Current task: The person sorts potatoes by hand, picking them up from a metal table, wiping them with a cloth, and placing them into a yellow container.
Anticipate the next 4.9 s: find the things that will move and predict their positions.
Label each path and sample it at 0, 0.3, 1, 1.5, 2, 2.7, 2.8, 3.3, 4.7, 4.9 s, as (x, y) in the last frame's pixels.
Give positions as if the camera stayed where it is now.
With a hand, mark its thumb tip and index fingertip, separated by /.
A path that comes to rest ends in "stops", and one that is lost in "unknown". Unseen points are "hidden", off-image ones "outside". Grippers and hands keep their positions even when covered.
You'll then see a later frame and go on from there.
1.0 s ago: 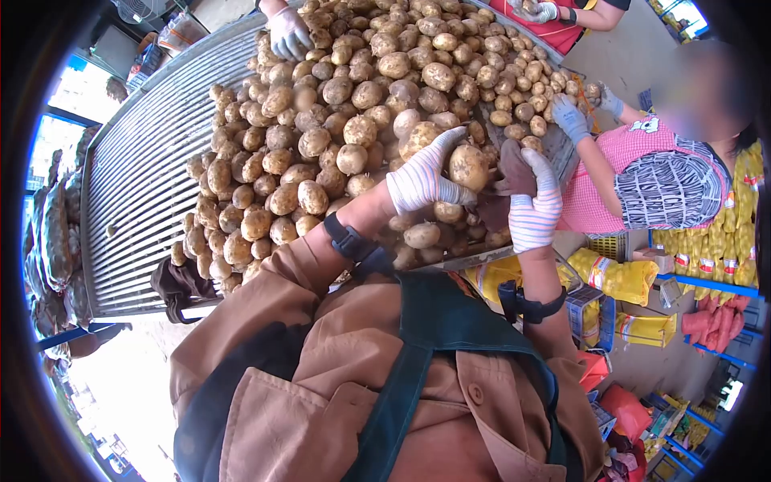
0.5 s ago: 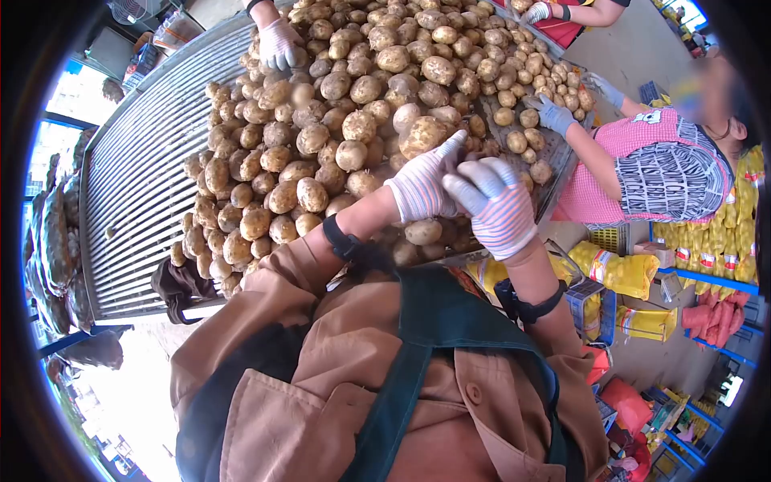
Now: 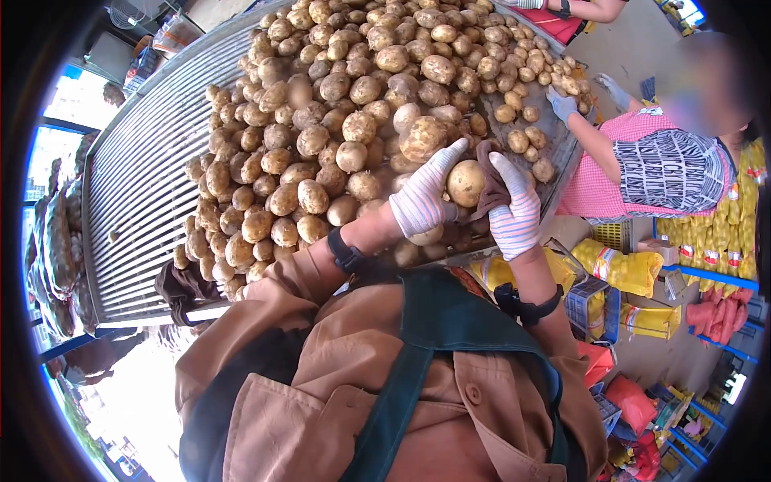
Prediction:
large oval potato: (467, 183) (462, 180) (503, 176) (567, 253) hidden hidden hidden hidden hidden hidden
brown wiping cloth: (492, 183) (482, 174) (512, 204) (514, 191) (508, 204) (511, 194) (510, 196) (503, 196) (495, 150) (511, 145)
large round potato: hidden hidden hidden hidden hidden (498, 63) (498, 64) (514, 97) (471, 134) (482, 142)
left hand: (469, 205)/(472, 147) (471, 190)/(475, 166) (494, 139)/(520, 166) (579, 231)/(577, 239) (567, 169)/(556, 167) (497, 87)/(499, 77) (497, 91)/(498, 82) (506, 73)/(526, 82) (452, 101)/(483, 113) (488, 133)/(491, 123)
right hand: (496, 194)/(492, 156) (485, 202)/(471, 175) (532, 211)/(548, 195) (532, 214)/(551, 200) (530, 209)/(548, 193) (534, 206)/(547, 193) (533, 206)/(548, 192) (529, 208)/(543, 193) (482, 174)/(492, 149) (496, 176)/(506, 142)

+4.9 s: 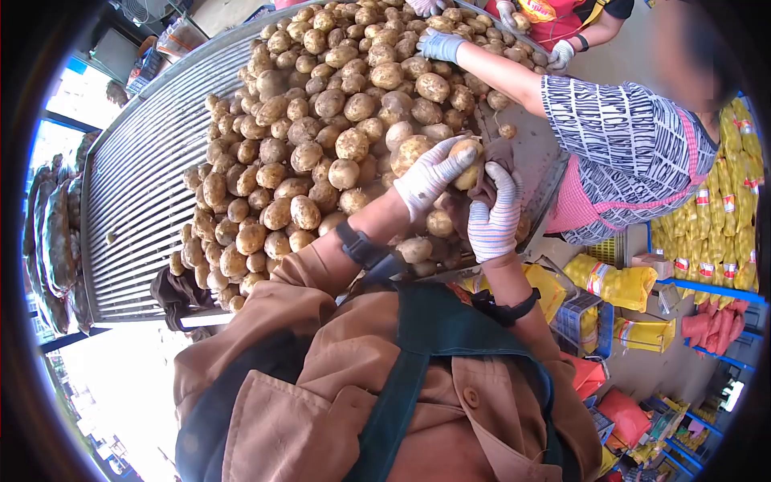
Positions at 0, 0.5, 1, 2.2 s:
brown wiping cloth: (495, 165) (496, 173) (466, 185) (476, 148)
large round potato: (466, 163) (455, 167) (453, 152) hidden
left hand: (471, 154)/(476, 143) (464, 191)/(461, 138) (458, 166)/(449, 128) (462, 189)/(457, 130)
right hand: (480, 195)/(490, 162) (495, 189)/(487, 157) (468, 186)/(474, 142) (477, 185)/(458, 157)

